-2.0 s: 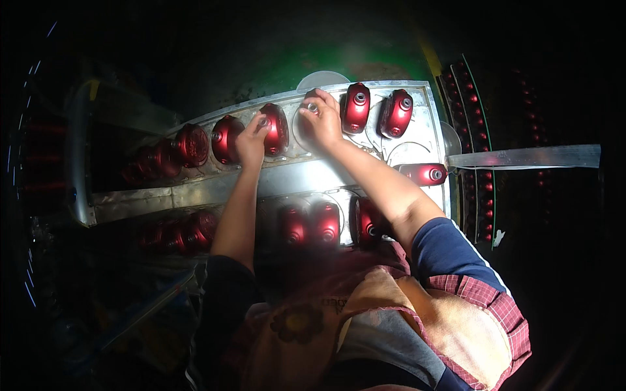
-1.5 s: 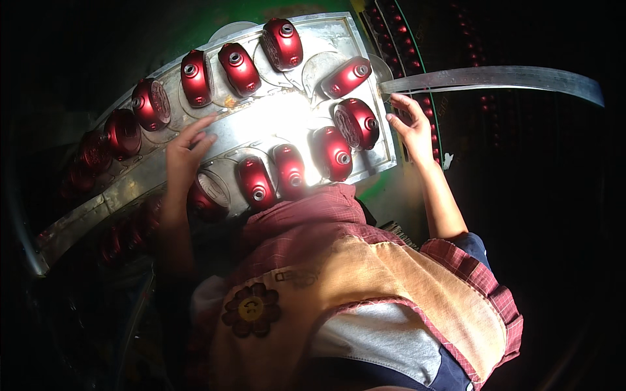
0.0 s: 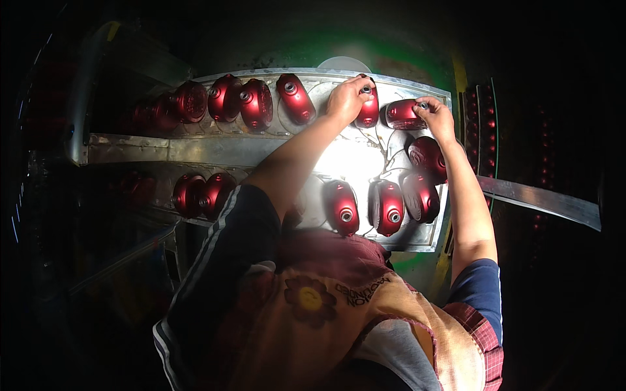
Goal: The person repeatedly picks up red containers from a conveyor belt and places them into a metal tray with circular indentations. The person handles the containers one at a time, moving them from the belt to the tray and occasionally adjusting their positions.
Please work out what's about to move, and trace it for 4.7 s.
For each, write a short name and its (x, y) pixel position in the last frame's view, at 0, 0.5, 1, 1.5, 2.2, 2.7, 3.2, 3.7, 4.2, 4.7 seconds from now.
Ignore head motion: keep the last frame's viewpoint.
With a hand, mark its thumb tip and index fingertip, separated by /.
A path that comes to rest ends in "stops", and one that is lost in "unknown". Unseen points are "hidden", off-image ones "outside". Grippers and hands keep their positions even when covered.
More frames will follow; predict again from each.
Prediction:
round red bottle: (366, 103) (349, 98) (340, 93) (340, 93) (340, 93) (340, 93) (340, 93) hidden hidden hidden
round red bottle: (405, 114) (391, 103) (387, 103) (386, 101) (431, 118) (426, 114) (377, 107) hidden hidden hidden
round red bottle: (255, 103) (255, 103) (255, 99) (243, 94) (277, 95) (298, 109) hidden hidden hidden hidden
round red bottle: hidden (340, 205) (340, 205) (340, 205) (476, 206) (489, 187) (535, 183) (479, 238) (497, 232) (504, 228)
round red bottle: hidden hidden hidden hidden hidden (520, 291) (520, 291) (520, 291) (520, 291) (469, 257)
left hand: (369, 99)/(369, 90) (356, 92)/(362, 84) (255, 88)/(227, 69) (242, 95)/(218, 78) (258, 79)/(254, 67) (426, 132)/(408, 99) (418, 120)/(389, 89) (423, 255)/(416, 236) (458, 245)/(457, 231) (431, 267)/(440, 245)
right hand: (415, 109)/(417, 102) (399, 100)/(398, 93) (391, 100)/(390, 91) (392, 100)/(394, 83) (488, 220)/(500, 206) (492, 202)/(503, 178) (534, 196)/(544, 173) (491, 234)/(485, 230) (498, 243)/(497, 221) (502, 226)/(503, 219)

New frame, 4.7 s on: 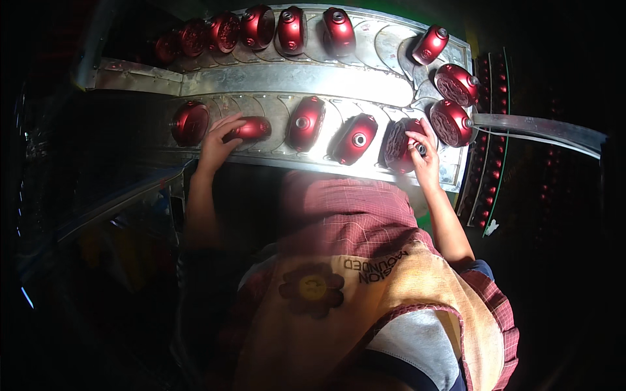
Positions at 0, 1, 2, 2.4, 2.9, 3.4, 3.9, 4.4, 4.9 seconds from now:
round red bottle: (403, 145) (472, 82) hidden hidden hidden hidden hidden hidden hidden
round red bottle: (247, 129) (393, 135) hidden hidden hidden hidden hidden hidden hidden
round red bottle: hidden hidden (568, 176) (567, 171) (562, 170) (516, 143) (489, 124) (492, 126) (535, 114)
round red bottle: hidden hidden (559, 204) (557, 203) (553, 209) (532, 172) (520, 146) (522, 148) (539, 145)
left hand: (240, 143)/(244, 121) (345, 146)/(337, 131) (539, 151)/(541, 150) (558, 170)/(562, 171) (553, 167)/(559, 168) (511, 130)/(506, 135) (489, 133)/(487, 127) (491, 129)/(490, 123) (529, 119)/(535, 114)
right hand: (410, 147)/(408, 134) (452, 154)/(472, 131) (533, 217)/(536, 219) (550, 200)/(556, 202) (548, 211)/(552, 219) (528, 179)/(525, 169) (518, 144)/(513, 139) (523, 148)/(519, 143) (532, 145)/(538, 141)

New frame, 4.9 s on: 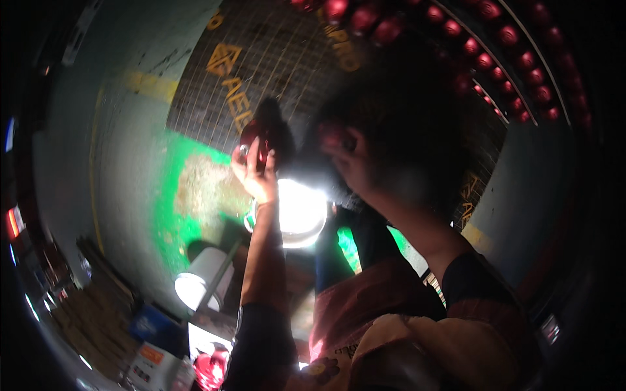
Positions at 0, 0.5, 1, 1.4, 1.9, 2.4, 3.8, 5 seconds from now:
round red bottle: (257, 145) (266, 155) stops
round red bottle: (335, 140) (336, 154) stops
round red bottle: (387, 29) (387, 29) (396, 36) (388, 51) (292, 271) (277, 287) (228, 140) (222, 143)
round red bottle: hidden hidden hidden hidden (382, 230) (324, 272) (401, 120) (402, 122)
round red bottle: (363, 20) (363, 20) (363, 20) (363, 20) (363, 20) (363, 20) (363, 20) (251, 255)
round red bottle: hidden hidden hidden hidden hidden hidden (368, 16) (370, 209)
left hand: (271, 154)/(257, 141) (341, 76)/(339, 62) (409, 42)/(400, 27) (403, 67)/(395, 42) (263, 268)/(274, 249) (289, 277)/(285, 269) (224, 134)/(210, 122) (229, 254)/(235, 231)
right hand: (331, 162)/(324, 145) (439, 95)/(451, 80) (452, 75)/(456, 67) (471, 90)/(474, 77) (400, 217)/(382, 213) (305, 287)/(296, 274) (396, 114)/(402, 90) (394, 186)/(374, 162)

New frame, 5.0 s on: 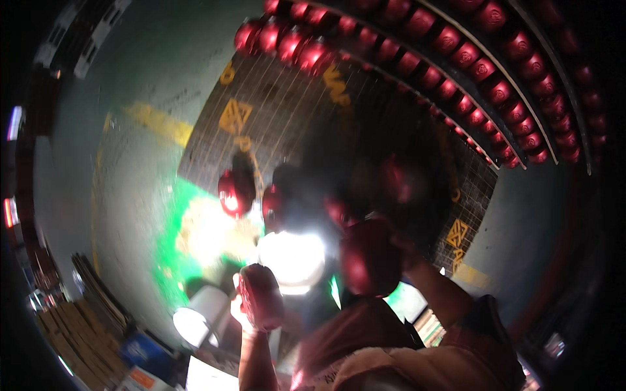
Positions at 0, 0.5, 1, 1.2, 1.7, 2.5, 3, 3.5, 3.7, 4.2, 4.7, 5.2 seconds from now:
round red bottle: (342, 211) (342, 211) (342, 211) (342, 211) (342, 211) (342, 211) (340, 212) (343, 236) (345, 285) outside outside outside
round red bottle: (401, 178) (401, 178) (401, 178) (401, 178) (401, 178) (401, 178) (397, 177) (402, 198) (411, 255) (387, 346) outside outside
round red bottle: (260, 296) (254, 344) (261, 326) (282, 292) (314, 237) (313, 232) hidden hidden hidden outside outside outside
round red bottle: (371, 257) (312, 320) (351, 292) (393, 260) (409, 233) (407, 236) hidden hidden hidden (417, 346) outside outside
left hand: (240, 294)/(245, 274) (254, 332)/(266, 322) (267, 318)/(266, 302) (273, 287)/(267, 272) (328, 250)/(317, 236) (336, 248)/(337, 240) (346, 228)/(344, 212) (342, 256)/(354, 249) (344, 309)/(348, 299) outside outside outside
right hand: (392, 236)/(373, 215) (303, 326)/(293, 312) (362, 289)/(354, 270) (400, 261)/(408, 242) (390, 249)/(397, 238) (402, 225)/(406, 220) (412, 187)/(403, 167) (409, 214)/(406, 203) (425, 272)/(424, 261) (405, 349)/(399, 347) outside outside

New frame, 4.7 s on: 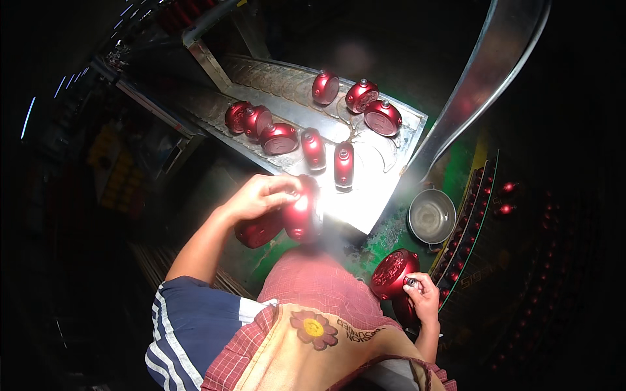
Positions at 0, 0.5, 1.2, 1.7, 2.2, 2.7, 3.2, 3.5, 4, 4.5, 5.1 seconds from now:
round red bottle: (302, 207) (243, 66) (243, 57) (243, 57) (243, 57) (243, 57) hidden hidden hidden hidden hidden
round red bottle: (394, 274) (403, 194) (362, 167) (336, 138) (260, 139) (261, 169) (270, 153) (281, 164) (299, 173) (369, 211) (369, 211)
round red bottle: (259, 227) (213, 75) (257, 70) (249, 58) (230, 56) (230, 56) hidden hidden hidden hidden hidden
round red bottle: (408, 309) (426, 287) (379, 294) (376, 266) (348, 236) (329, 216) (316, 202) (320, 195) (344, 212) stops
left hand: (293, 198)/(300, 192) (237, 56)/(243, 53) (272, 58)/(277, 53) (253, 48)/(256, 44) (220, 118)/(244, 91) (229, 153)/(244, 132) (261, 153)/(245, 143) (275, 168)/(264, 143) (301, 180)/(297, 156) (305, 166)/(297, 144) (363, 103)/(364, 95)
right hand: (406, 286)/(410, 277) (382, 188)/(396, 178) (317, 114)/(331, 112) (277, 91)/(288, 83) (229, 109)/(230, 103) (239, 144)/(234, 136) (282, 137)/(284, 133) (288, 162)/(299, 148) (424, 208)/(456, 208) (434, 208)/(455, 197) (438, 301)/(449, 296)

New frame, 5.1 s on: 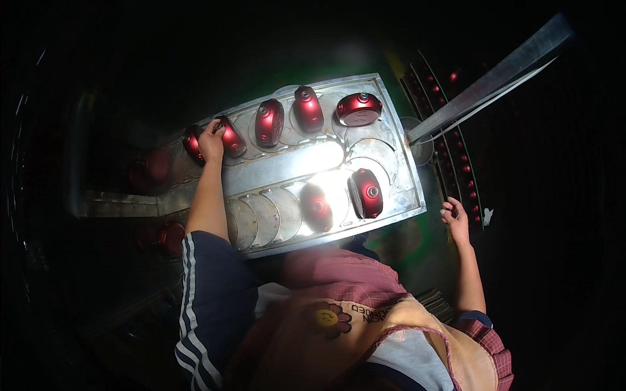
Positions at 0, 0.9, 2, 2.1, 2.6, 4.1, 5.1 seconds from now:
left hand: (225, 131)/(220, 123) (417, 174)/(415, 168) (418, 138)/(415, 138) (418, 140)/(414, 140) (408, 117)/(405, 118) outside (493, 67)/(501, 73)
right hand: (443, 214)/(449, 200) (491, 207)/(490, 198) (519, 163)/(517, 159) (519, 159)/(517, 156) (507, 114)/(505, 111) (464, 16)/(465, 16) (479, 49)/(484, 54)

